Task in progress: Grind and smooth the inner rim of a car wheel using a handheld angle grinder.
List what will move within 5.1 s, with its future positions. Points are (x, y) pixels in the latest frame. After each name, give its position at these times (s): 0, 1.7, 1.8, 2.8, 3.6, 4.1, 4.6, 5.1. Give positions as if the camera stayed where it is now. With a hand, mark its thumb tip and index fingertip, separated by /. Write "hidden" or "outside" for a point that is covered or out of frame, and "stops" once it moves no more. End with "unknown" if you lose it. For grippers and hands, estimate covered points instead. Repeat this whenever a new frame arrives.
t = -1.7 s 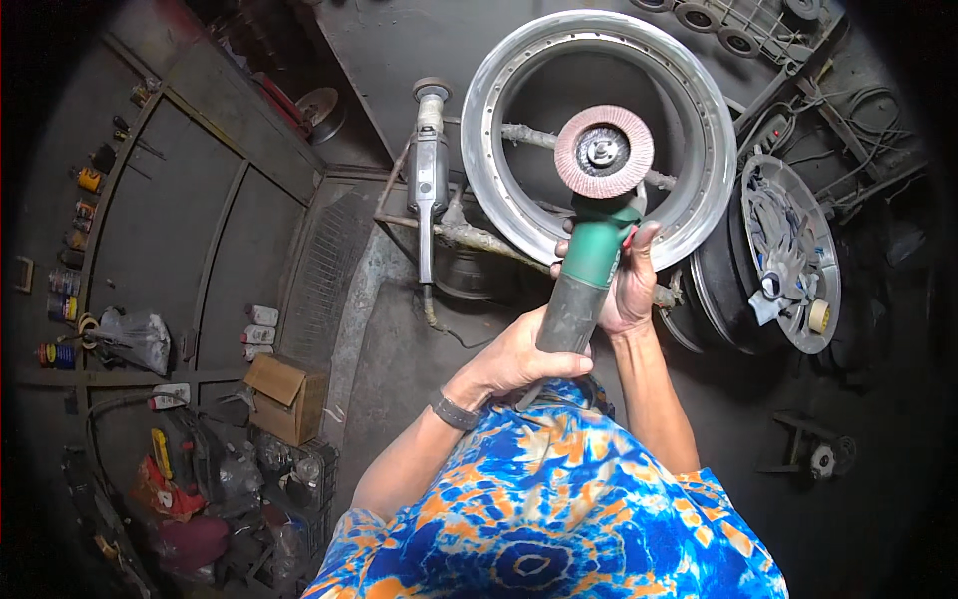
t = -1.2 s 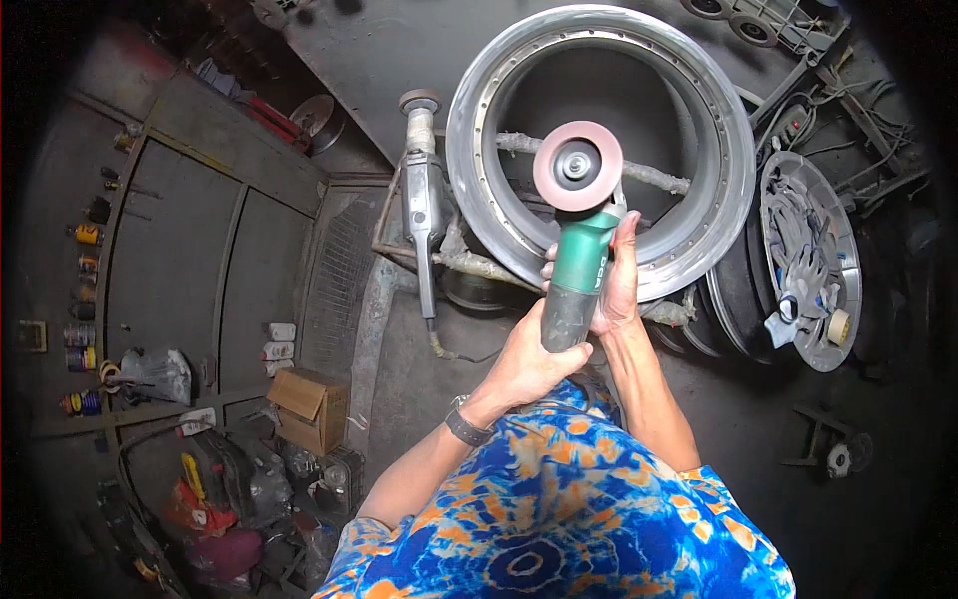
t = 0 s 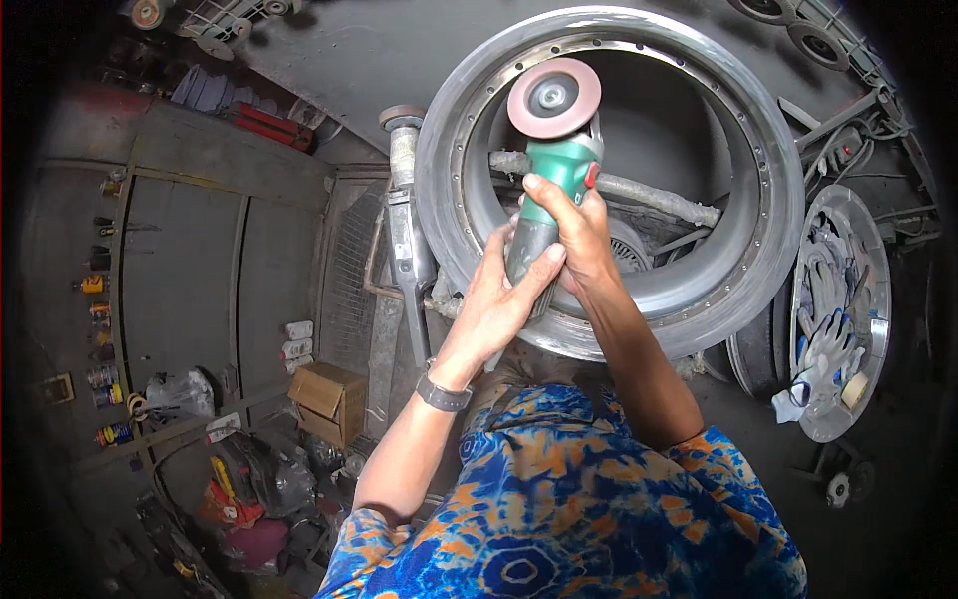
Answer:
green angle grinder: (555, 180) (504, 189) (507, 186) (503, 201) (505, 221) (505, 229) (512, 221) (512, 213)
left hand: (559, 252)/(510, 228) (487, 243)/(476, 221) (489, 241)/(477, 221) (490, 256)/(476, 236) (498, 273)/(486, 259) (504, 278)/(501, 258) (510, 276)/(510, 256) (508, 267)/(510, 248)
right hand: (535, 178)/(539, 174) (475, 190)/(490, 170) (476, 187)/(490, 168) (473, 207)/(494, 190) (477, 233)/(505, 213) (483, 241)/(509, 218) (482, 234)/(508, 217) (483, 227)/(513, 208)

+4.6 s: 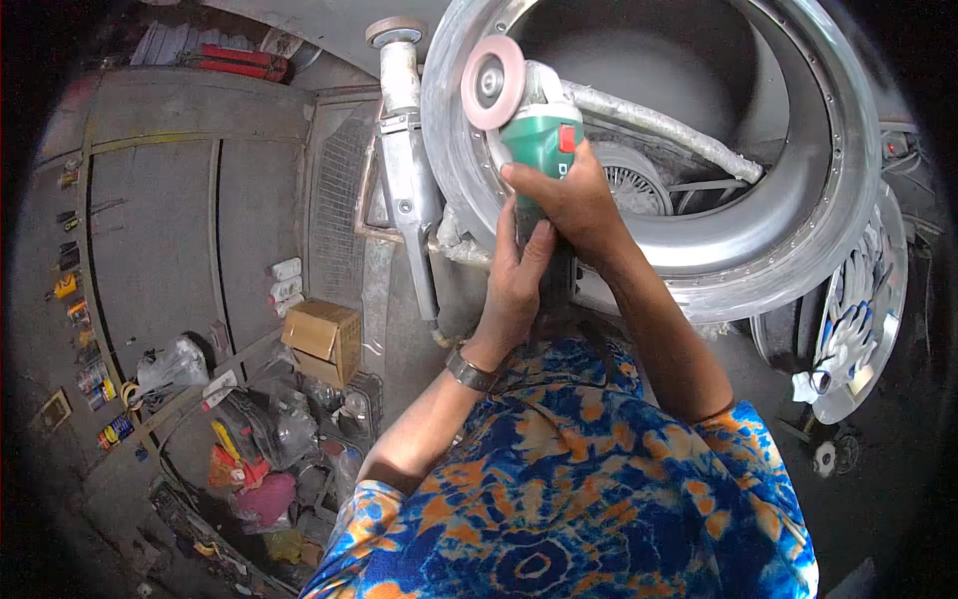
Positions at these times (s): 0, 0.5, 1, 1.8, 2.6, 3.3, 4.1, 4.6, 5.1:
green angle grinder: (542, 156) (542, 146) (542, 192) (538, 185) (543, 179) (544, 192) (553, 208) (550, 196) (552, 198)
left hand: (542, 227)/(535, 196) (540, 215)/(537, 187) (553, 252)/(554, 227) (549, 248)/(550, 221) (556, 241)/(560, 221) (566, 263)/(562, 228) (599, 299)/(590, 254) (575, 254)/(581, 234) (576, 256)/(584, 229)
right hand: (508, 173)/(534, 149) (508, 163)/(539, 139) (517, 214)/(548, 178) (520, 207)/(538, 174) (521, 201)/(540, 168) (522, 212)/(539, 181) (537, 237)/(546, 202) (528, 222)/(537, 185) (536, 224)/(552, 186)

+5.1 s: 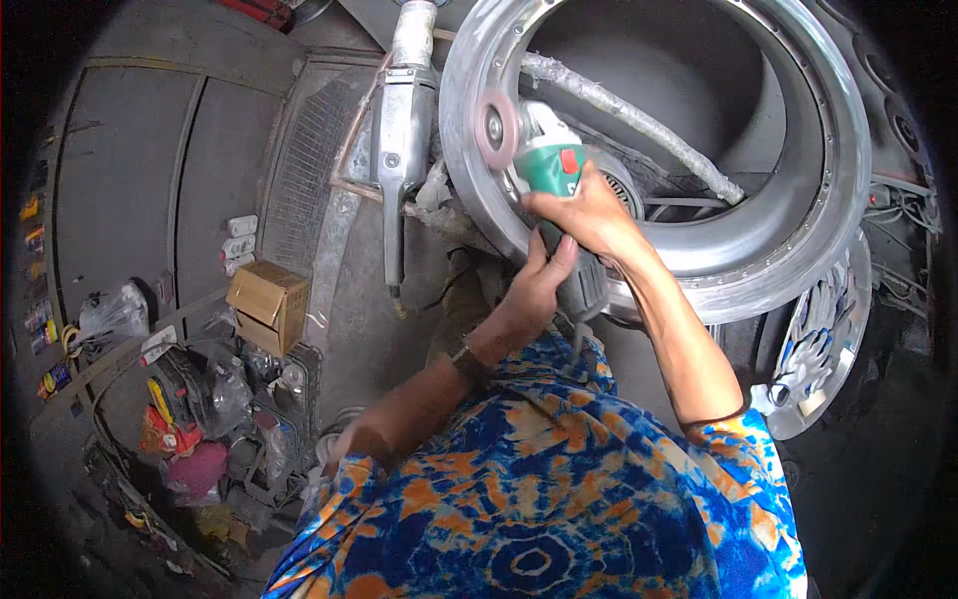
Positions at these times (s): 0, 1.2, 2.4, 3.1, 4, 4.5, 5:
green angle grinder: (551, 177) (546, 170) (560, 194) (560, 183) (571, 203) (578, 217) (572, 215)
left hand: (566, 237)/(573, 215) (555, 234)/(561, 212) (579, 247)/(593, 232) (582, 249)/(587, 219) (606, 266)/(619, 245) (618, 277)/(631, 260) (610, 278)/(624, 258)
right hand: (533, 197)/(551, 167) (519, 188)/(531, 165) (543, 219)/(551, 187) (539, 211)/(548, 182) (559, 233)/(577, 193) (569, 248)/(589, 205) (561, 243)/(577, 200)

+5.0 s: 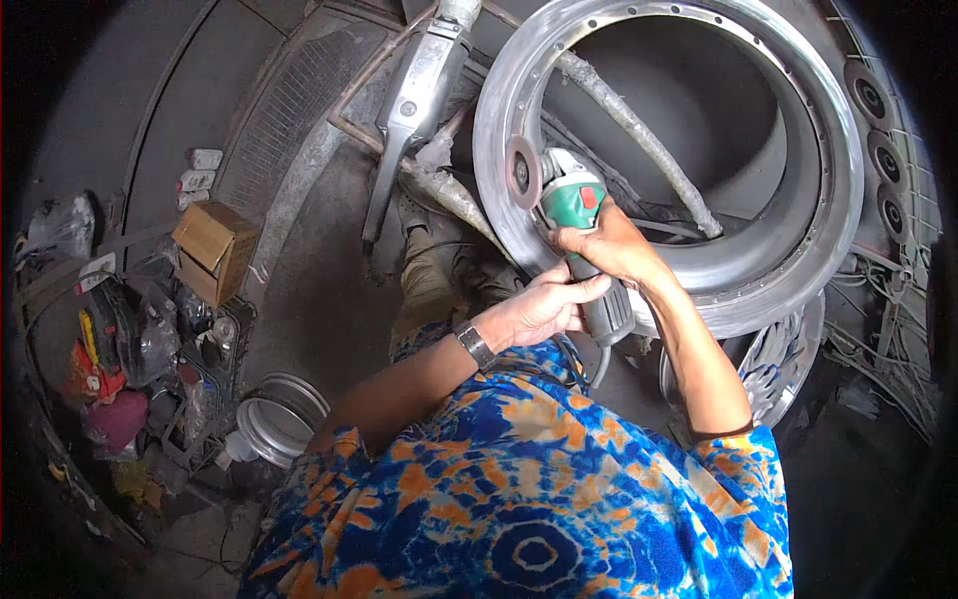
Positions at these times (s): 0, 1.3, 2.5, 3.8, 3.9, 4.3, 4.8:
green angle grinder: (573, 210) (614, 264) (627, 293) (606, 111) (595, 115) (599, 116) (568, 158)
large silver wheel rim: (668, 159) (668, 159) (641, 147) (671, 158) stops
left hand: (602, 276)/(614, 261) (472, 133)/(465, 133) (485, 129)/(470, 125) (579, 214)/(562, 132) (577, 224)/(561, 142) (581, 227)/(567, 141) (575, 266)/(563, 199)
right hand: (557, 233)/(576, 198) (598, 283)/(603, 248) (604, 298)/(622, 272) (583, 101)/(580, 102) (571, 110)/(572, 109) (568, 115)/(571, 110) (541, 170)/(558, 152)

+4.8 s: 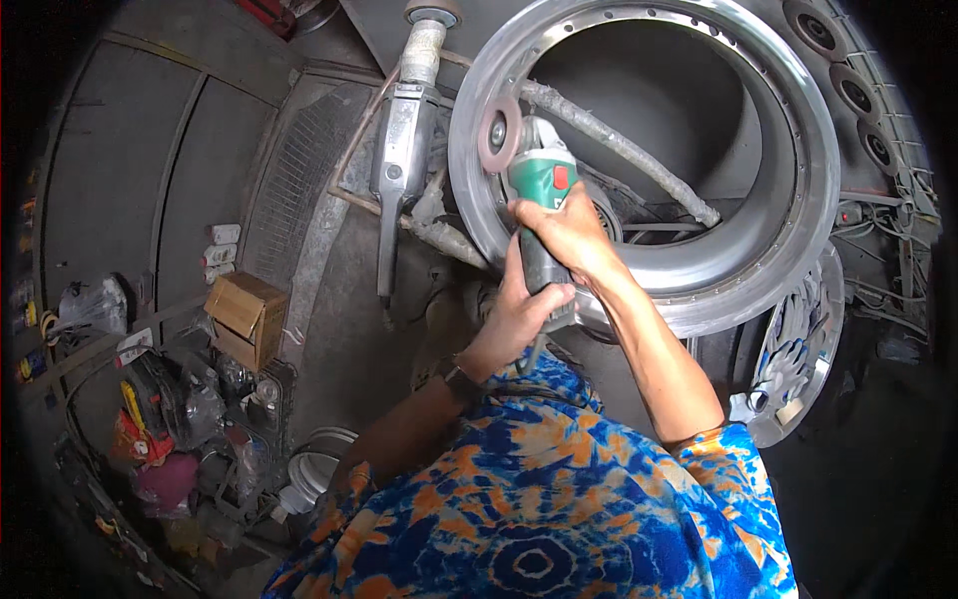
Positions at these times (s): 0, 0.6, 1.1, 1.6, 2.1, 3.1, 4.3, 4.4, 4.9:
green angle grinder: (540, 187) (547, 167) (536, 178) (540, 180) (562, 244) (553, 213) (544, 214) (546, 233) (543, 148)
left hand: (566, 288)/(545, 226) (573, 271)/(554, 217) (555, 280)/(537, 219) (563, 285)/(544, 229) (617, 323)/(618, 301) (607, 300)/(608, 288) (575, 309)/(576, 299) (589, 322)/(597, 314) (545, 254)/(520, 242)
right hand: (517, 204)/(532, 182) (520, 190)/(528, 173) (514, 184)/(520, 175) (517, 193)/(527, 178) (555, 270)/(588, 230) (541, 236)/(557, 217) (528, 229)/(544, 203) (536, 250)/(563, 218) (519, 151)/(524, 143)

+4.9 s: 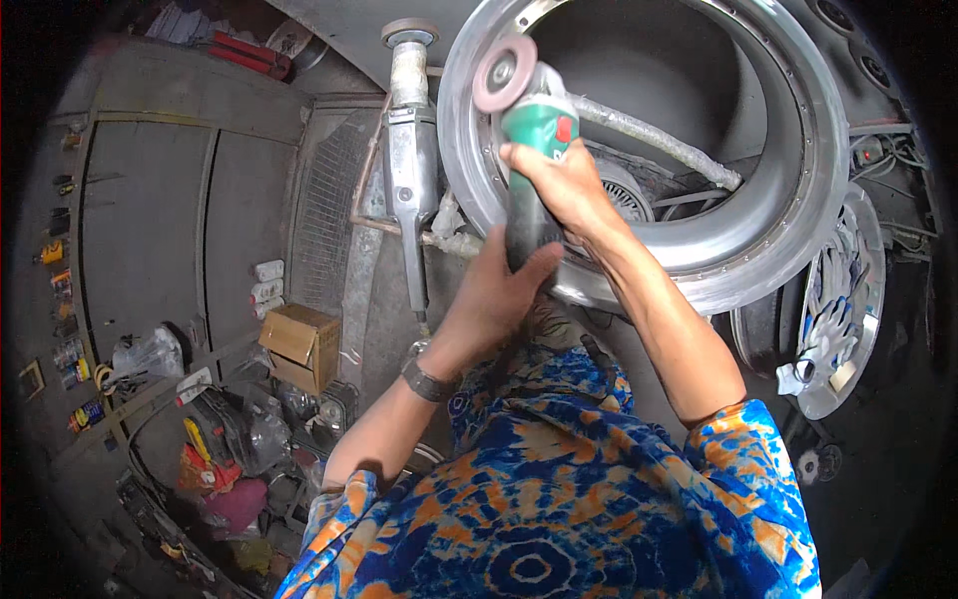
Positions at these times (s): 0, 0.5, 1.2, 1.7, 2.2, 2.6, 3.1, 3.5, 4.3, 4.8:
green angle grinder: (536, 144) (522, 171) (536, 135) (535, 175) (547, 113) (532, 182) (544, 200) (562, 89) (583, 226) (647, 262)
left hand: (555, 249)/(533, 240) (543, 274)/(523, 262) (560, 245)/(527, 234) (571, 274)/(565, 271) (553, 228)/(516, 219) (569, 283)/(562, 276) (598, 294)/(599, 295) (555, 204)/(508, 200) (537, 231)/(521, 225) outside/(469, 8)
right hand: (511, 152)/(518, 142) (503, 183)/(512, 168) (509, 148)/(520, 141) (517, 196)/(557, 172) (512, 126)/(513, 121) (518, 203)/(539, 182) (535, 229)/(567, 200) (536, 79)/(534, 88) (572, 251)/(579, 217) (625, 275)/(633, 248)

